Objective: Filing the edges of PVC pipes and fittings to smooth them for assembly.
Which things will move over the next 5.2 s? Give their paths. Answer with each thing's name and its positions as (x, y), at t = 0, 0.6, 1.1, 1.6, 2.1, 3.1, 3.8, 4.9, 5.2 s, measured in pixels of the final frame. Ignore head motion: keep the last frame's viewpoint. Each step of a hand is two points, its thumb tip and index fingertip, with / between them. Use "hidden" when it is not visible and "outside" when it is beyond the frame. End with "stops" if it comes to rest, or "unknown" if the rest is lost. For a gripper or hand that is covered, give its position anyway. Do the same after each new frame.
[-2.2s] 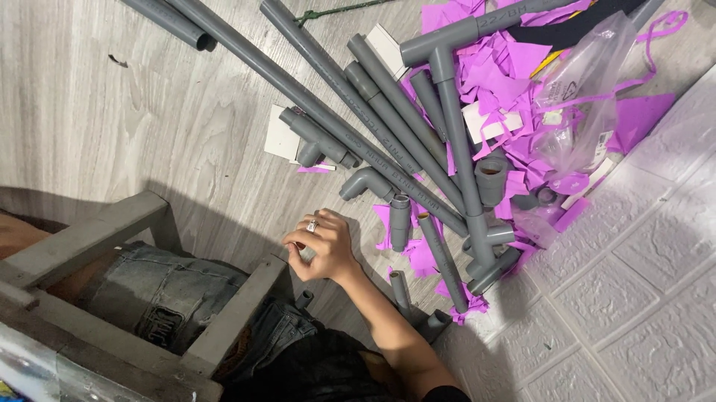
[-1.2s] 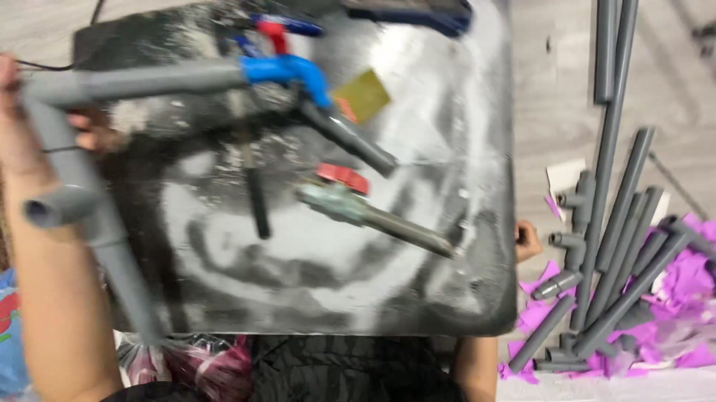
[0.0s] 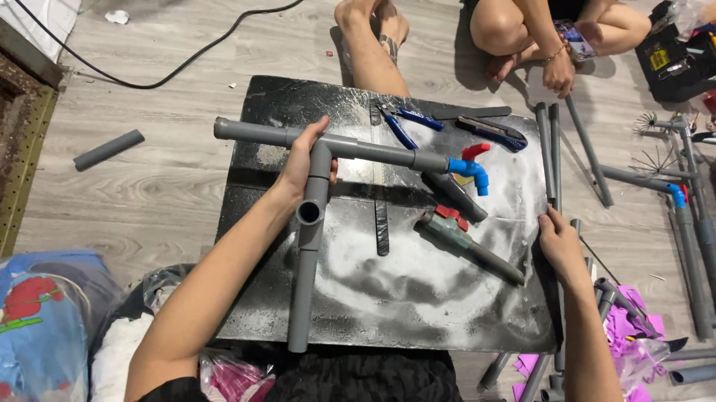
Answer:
gray PVC pipe assembly with blue tap: (319, 179) (298, 182) (299, 184) (284, 167) (268, 61) (285, 80) (261, 64) (275, 46) (291, 58)
pipe with red-handled ball valve: (468, 242) (468, 242) (468, 242) (468, 242) (419, 229) (253, 138) (356, 158) (373, 184) (373, 184)
short gray stepped PVC pipe piece: (456, 198) (456, 198) (456, 198) (456, 198) (456, 198) (456, 198) (456, 198) (372, 118) (318, 121)
left hand: (323, 119)/(336, 145) (300, 132)/(325, 152) (313, 161)/(334, 144) (300, 124)/(314, 134) (281, 11)/outside (324, 40)/outside (294, 19)/outside (311, 37)/outside (316, 72)/outside
right hand: (544, 219)/(548, 210) (454, 175)/(454, 156) (445, 153)/(448, 176) (487, 139)/(470, 138) (436, 242)/(441, 216) (394, 140)/(402, 107) (398, 152)/(400, 146) (402, 134)/(397, 102) (389, 130)/(368, 97)

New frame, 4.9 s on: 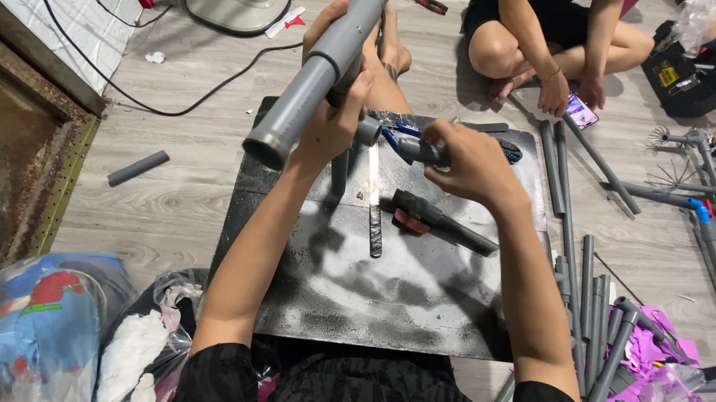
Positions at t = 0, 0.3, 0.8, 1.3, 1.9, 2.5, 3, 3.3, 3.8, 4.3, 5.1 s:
gray PVC pipe assembly with blue tap: (336, 84) (346, 95) (348, 99) (340, 109) (306, 81) (355, 117) (381, 116) (339, 104) (305, 80) (315, 79) (308, 77)
pipe with red-handled ball valve: (441, 222) (441, 222) (441, 222) (441, 222) (441, 222) (441, 222) (441, 222) (441, 222) (424, 203) (496, 178) (523, 167)
short gray stepped PVC pipe piece: (431, 153) (429, 151) (426, 147) (398, 150) (407, 121) (429, 132) (438, 143) (426, 115) (409, 120) (411, 130) (412, 120)
left hand: (366, 79)/(338, 16) (364, 108)/(339, 24) (388, 140)/(382, 85) (382, 160)/(385, 102) (364, 140)/(346, 68) (412, 161)/(375, 58) (414, 166)/(362, 62) (397, 133)/(365, 63) (340, 85)/(328, 61) (344, 89)/(339, 63) (339, 85)/(328, 62)
right hand: (433, 170)/(431, 140) (425, 165)/(411, 134) (419, 160)/(410, 134) (403, 163)/(397, 135) (446, 158)/(450, 105) (418, 131)/(442, 135) (415, 154)/(443, 163) (418, 143)/(429, 117) (424, 222)/(420, 192) (507, 216)/(523, 167) (508, 219)/(538, 177)

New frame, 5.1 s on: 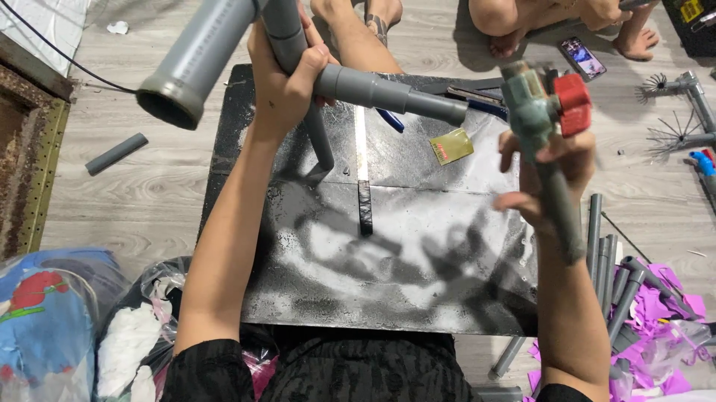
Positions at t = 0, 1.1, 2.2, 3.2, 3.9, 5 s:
gray PVC pipe assembly with blue tap: (285, 39) (297, 46) (300, 49) (151, 82) (155, 156) (137, 167)
pipe with red-handled ball valve: (544, 151) (558, 178) (559, 165) (541, 135) (450, 205) (382, 175)
short gray stepped PVC pipe piece: (408, 99) (414, 120) (420, 118) (223, 59) (199, 184) (178, 192)
left hand: (322, 49)/(308, 19) (332, 60)/(324, 27) (332, 59)/(325, 25) (173, 36)/(176, 58) (169, 158)/(152, 157) (332, 199)/(329, 151)
right hand: (518, 201)/(554, 154) (562, 173)/(529, 184) (564, 145)/(543, 162) (535, 125)/(522, 148) (430, 204)/(463, 236) (402, 149)/(389, 151)

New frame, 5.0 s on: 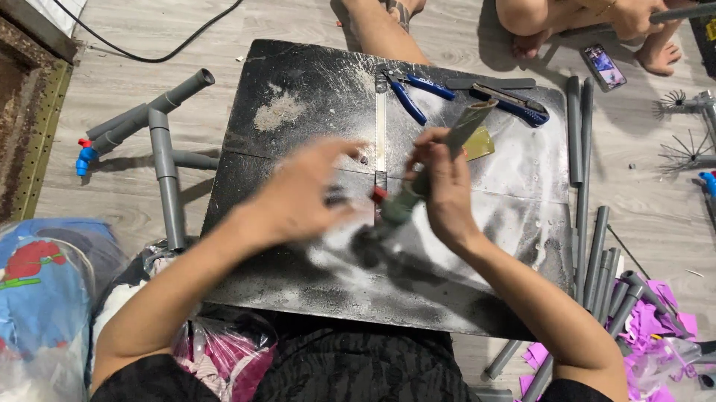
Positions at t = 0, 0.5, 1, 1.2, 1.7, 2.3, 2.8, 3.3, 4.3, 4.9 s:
pipe with red-handled ball valve: (427, 179) (285, 128) (361, 202) (350, 202) (348, 205) (354, 207) stops
hacksaw blade with black taped handle: (380, 145) (382, 147) (411, 122) (450, 134) (401, 182) (404, 200) (403, 206) (403, 201) (395, 184) (388, 180)
left hand: (353, 191)/(354, 140) (315, 172)/(272, 128) (349, 231)/(348, 192) (352, 224)/(343, 193) (348, 217)/(350, 189) (356, 206)/(361, 190) (348, 206)/(361, 186) (349, 207)/(361, 188) (356, 204)/(361, 187) (349, 202)/(354, 186)
right hand: (434, 147)/(418, 147) (380, 217)/(399, 206) (443, 176)/(445, 171) (467, 184)/(467, 174) (448, 233)/(450, 227) (453, 260)/(450, 260) (442, 261)/(460, 267) (450, 259)/(456, 265) (440, 233)/(441, 232) (439, 236)/(433, 231)

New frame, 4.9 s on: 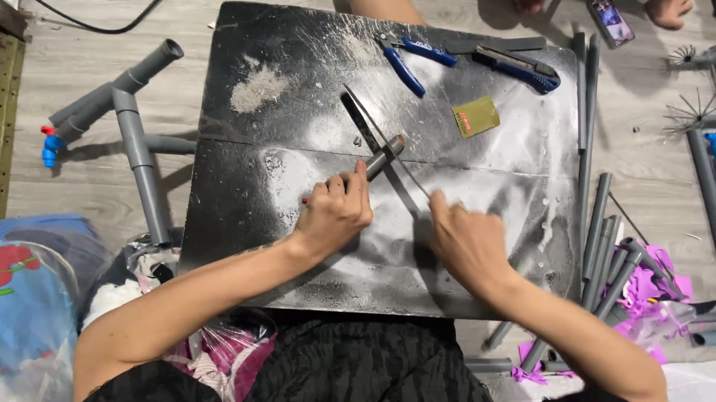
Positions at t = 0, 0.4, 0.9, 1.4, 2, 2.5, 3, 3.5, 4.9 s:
pipe with red-handled ball valve: (358, 176) (357, 173) (357, 172) (352, 169) (350, 173) (340, 162) (351, 175) (348, 172) (361, 193)
hacksaw blade with black taped handle: (395, 154) (399, 155) (370, 126) (377, 142) (358, 123) (374, 140) (363, 125) (376, 138) (379, 138)
left hand: (353, 176)/(359, 160) (350, 176)/(355, 159) (350, 178)/(354, 160) (343, 172)/(346, 154) (348, 177)/(353, 160) (335, 168)/(340, 148) (354, 171)/(352, 155) (352, 172)/(349, 156) (366, 189)/(363, 175)
right hand: (447, 216)/(441, 210) (446, 213)/(445, 210) (429, 184)/(425, 175) (432, 189)/(429, 183) (416, 175)/(412, 169) (439, 202)/(433, 196) (426, 186)/(421, 176) (430, 195)/(431, 191) (439, 201)/(437, 202)

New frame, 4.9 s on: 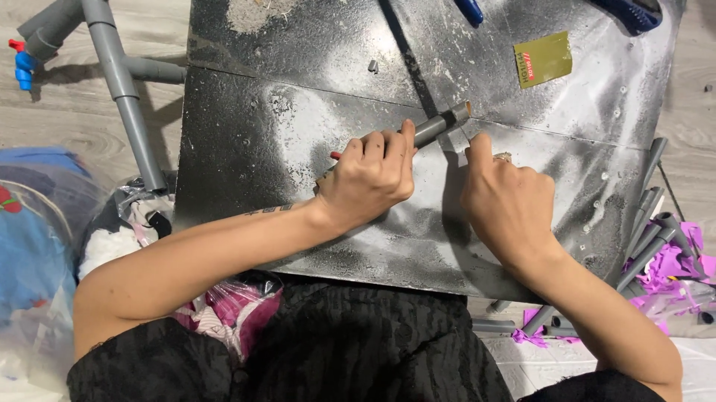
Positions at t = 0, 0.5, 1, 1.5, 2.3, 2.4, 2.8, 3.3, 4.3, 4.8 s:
pipe with red-handled ball valve: (399, 143) (380, 119) (382, 118) (384, 118) (388, 119) (387, 116) (385, 115) (386, 113) (384, 116) (378, 112)
hacksaw blade with black taped handle: (431, 76) (454, 128) (455, 118) (441, 91) (459, 119) (431, 72) (434, 80) (418, 56) (451, 103) (450, 111)
left hand: (407, 138)/(406, 120) (386, 110)/(382, 92) (383, 109)/(369, 110) (387, 110)/(373, 113) (389, 110)/(378, 108) (386, 113)/(377, 107) (384, 110)/(380, 98) (396, 115)/(383, 96) (386, 108)/(378, 99) (377, 104)/(367, 103)
right hand: (487, 166)/(484, 166) (500, 210)/(503, 215) (467, 195)/(511, 205) (471, 167)/(501, 169) (512, 200)/(519, 187) (480, 160)/(489, 131) (488, 157)/(499, 148) (471, 136)/(472, 128) (498, 171)/(509, 168) (497, 178)/(514, 183)

